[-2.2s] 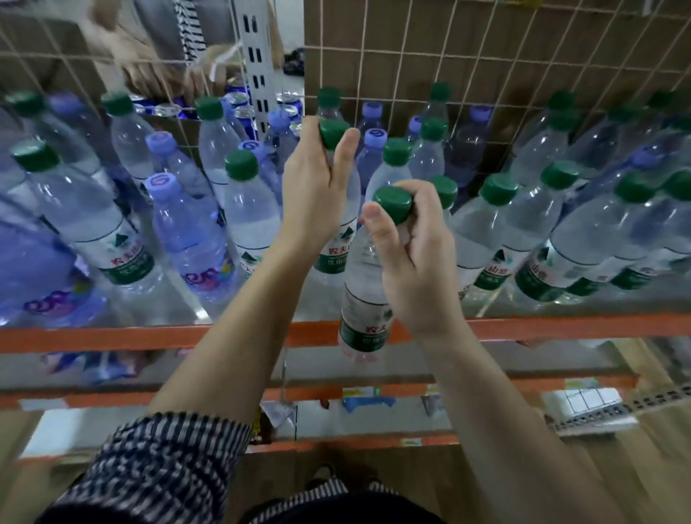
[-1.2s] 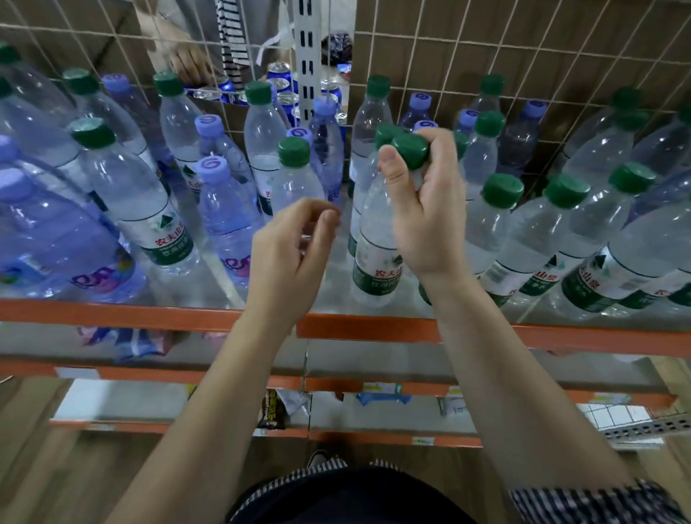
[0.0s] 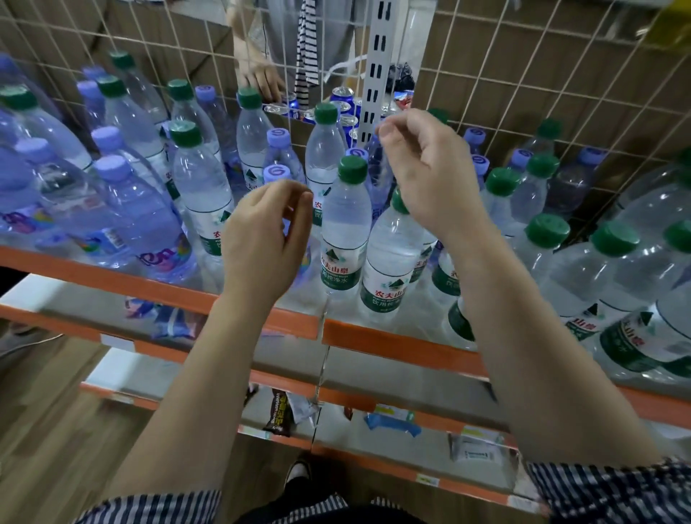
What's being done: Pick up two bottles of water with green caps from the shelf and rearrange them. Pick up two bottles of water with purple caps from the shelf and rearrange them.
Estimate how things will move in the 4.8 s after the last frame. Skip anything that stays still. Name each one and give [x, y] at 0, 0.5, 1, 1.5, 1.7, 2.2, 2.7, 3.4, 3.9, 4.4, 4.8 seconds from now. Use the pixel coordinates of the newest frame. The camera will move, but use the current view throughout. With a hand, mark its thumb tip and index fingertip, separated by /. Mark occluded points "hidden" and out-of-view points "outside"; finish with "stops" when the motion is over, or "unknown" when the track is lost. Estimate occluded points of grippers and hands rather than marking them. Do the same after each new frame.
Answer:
purple-capped water bottle: [287, 221] [287, 221] [280, 221] [276, 113] [256, 76] [109, 186] outside outside outside outside outside
purple-capped water bottle: [378, 178] [378, 178] [343, 167] [379, 53] outside [158, 134] outside outside outside outside outside
left hand: [303, 190]/[303, 199] [289, 170]/[295, 168] [281, 164]/[293, 186] outside/[299, 44] outside [89, 28]/[131, 90] outside outside outside outside outside
right hand: [386, 129]/[375, 138] [341, 141]/[347, 151] [348, 141]/[371, 154] outside outside outside/[184, 11] outside outside outside outside outside

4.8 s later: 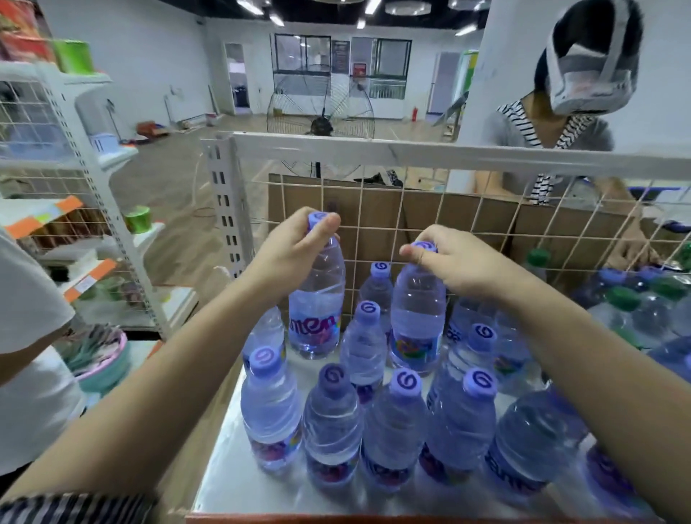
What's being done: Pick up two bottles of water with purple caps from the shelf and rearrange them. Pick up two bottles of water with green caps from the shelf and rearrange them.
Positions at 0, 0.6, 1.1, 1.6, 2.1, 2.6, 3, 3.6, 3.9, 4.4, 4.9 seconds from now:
purple-capped water bottle: [317, 292] [318, 343] [316, 340] [316, 340] [316, 340] [316, 340] [316, 340] [316, 340] hidden hidden hidden
purple-capped water bottle: [418, 308] [411, 343] [419, 333] [419, 333] [419, 333] [419, 333] [419, 333] [419, 333] hidden hidden hidden
green-capped water bottle: [591, 382] [591, 382] [591, 382] [591, 382] [591, 382] [638, 370] outside outside outside outside outside
green-capped water bottle: [628, 349] [628, 349] [628, 349] [628, 349] [630, 349] outside outside outside outside outside outside
left hand: [336, 212]/[330, 232] [331, 286]/[324, 301] [360, 288]/[357, 275] [587, 275]/[572, 261] [651, 328]/[596, 300] [672, 305]/[658, 312] outside outside outside outside outside
right hand: [397, 246]/[413, 256] [401, 309]/[418, 308] [447, 271]/[446, 270] [622, 269]/[612, 266] [599, 320]/[611, 314] outside outside outside outside outside outside

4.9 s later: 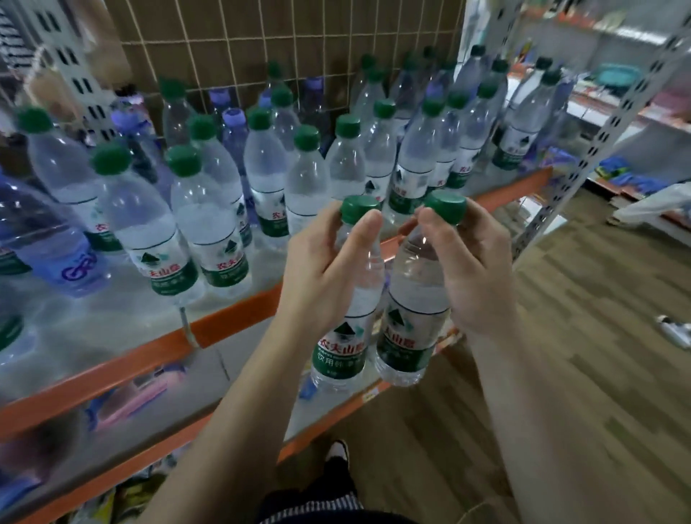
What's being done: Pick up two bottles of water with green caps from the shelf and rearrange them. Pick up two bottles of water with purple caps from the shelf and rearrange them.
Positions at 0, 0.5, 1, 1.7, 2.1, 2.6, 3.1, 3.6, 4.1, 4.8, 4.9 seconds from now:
green-capped water bottle: [350, 306] [461, 200] [520, 170] [534, 146] [521, 134] [503, 138] stops
green-capped water bottle: [417, 297] [527, 165] [578, 100] [566, 102] [592, 85] stops
purple-capped water bottle: hidden [554, 117] [554, 117] [554, 117] [554, 117] [554, 117] [550, 128] [576, 116] [598, 106] [658, 19] [658, 12]
purple-capped water bottle: hidden [431, 120] [431, 120] [431, 120] [431, 120] [431, 120] [431, 120] [431, 120] [431, 121] [518, 9] [531, 0]
left hand: [374, 208]/[377, 232] [497, 117]/[489, 141] [540, 104]/[526, 121] [560, 89]/[538, 103] [541, 86]/[531, 94] [521, 92]/[499, 82] [536, 56]/[532, 56] [495, 68]/[475, 78] [486, 89]/[481, 87] outside outside
right hand: [420, 208]/[412, 215] [534, 119]/[522, 126] [534, 82]/[535, 85] [524, 86]/[514, 74] [549, 113]/[542, 106] [568, 97]/[559, 94] [553, 91]/[549, 92] [583, 73]/[576, 82] [601, 64]/[595, 73] outside outside

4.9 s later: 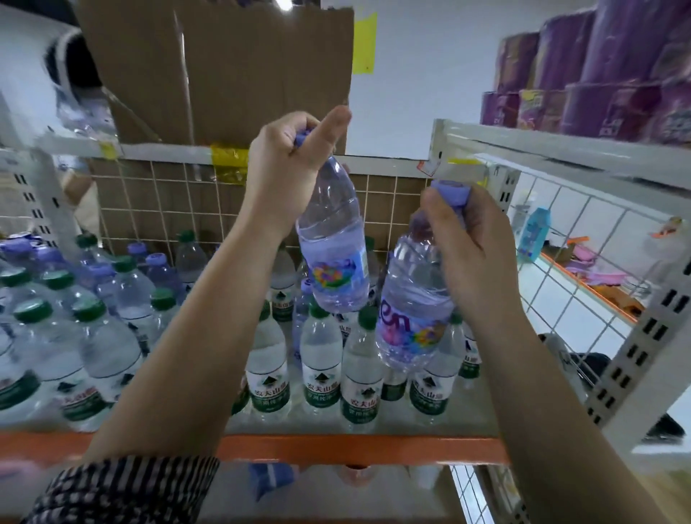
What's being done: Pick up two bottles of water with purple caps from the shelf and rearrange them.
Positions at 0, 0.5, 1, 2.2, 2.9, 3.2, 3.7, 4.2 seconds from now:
purple-capped water bottle: [417, 290] [211, 367] outside outside outside outside outside outside
purple-capped water bottle: [331, 229] [101, 380] outside outside outside outside outside outside
left hand: [350, 106]/[329, 152] [105, 228]/[110, 283] outside outside outside outside outside outside
right hand: [430, 188]/[420, 204] [213, 253]/[217, 274] outside outside outside outside outside outside/[15, 250]

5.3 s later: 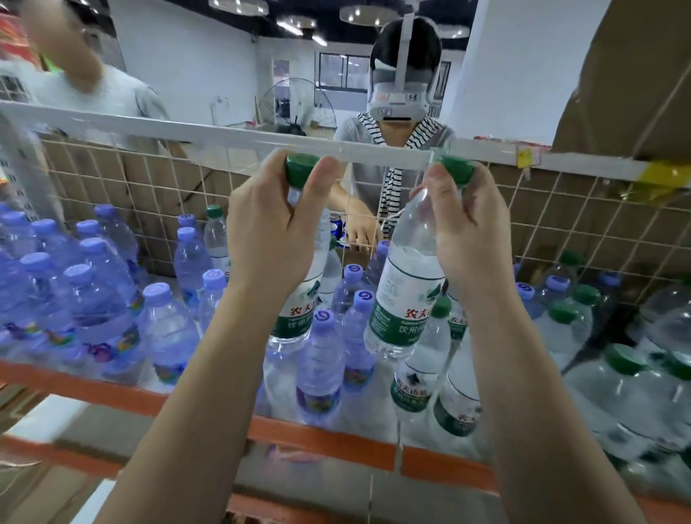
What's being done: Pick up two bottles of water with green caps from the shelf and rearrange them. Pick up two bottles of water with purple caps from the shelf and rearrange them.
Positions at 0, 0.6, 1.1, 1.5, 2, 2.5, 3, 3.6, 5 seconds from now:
green-capped water bottle: [302, 270] [464, 474] outside outside outside outside [659, 328] [654, 335] [654, 335]
green-capped water bottle: [411, 270] outside outside outside outside outside outside stops
purple-capped water bottle: hidden [598, 304] [598, 304] [598, 304] [598, 304] [598, 304] [598, 304] [598, 304] outside
left hand: [323, 156]/[316, 190] [517, 350]/[506, 382] outside outside outside outside outside/[669, 301] [667, 280]/[639, 286] outside
right hand: [431, 163]/[425, 179] [642, 391]/[604, 408] outside outside outside outside outside outside outside

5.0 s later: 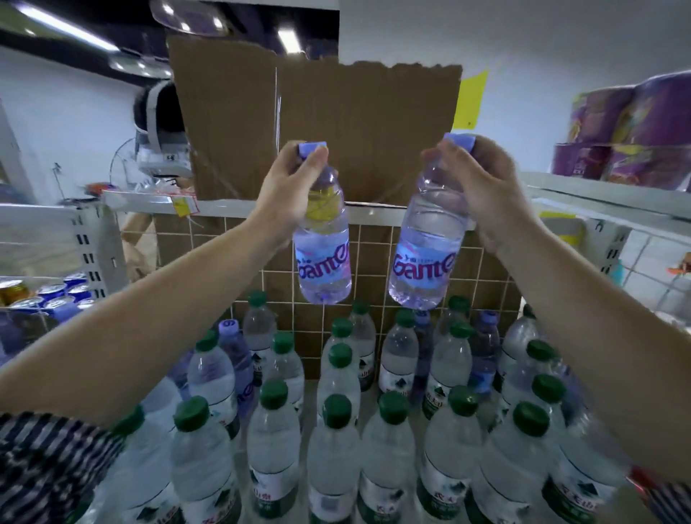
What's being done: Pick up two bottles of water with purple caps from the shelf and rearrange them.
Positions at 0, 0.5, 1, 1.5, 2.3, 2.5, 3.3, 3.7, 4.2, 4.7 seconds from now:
purple-capped water bottle: [322, 229] [294, 366] outside outside hidden hidden outside outside outside outside
purple-capped water bottle: [430, 229] [443, 383] outside outside hidden hidden outside outside outside outside
left hand: [323, 151]/[322, 160] [306, 216]/[306, 239] outside outside unknown
right hand: [439, 144]/[432, 152] [444, 211]/[434, 231] outside outside unknown

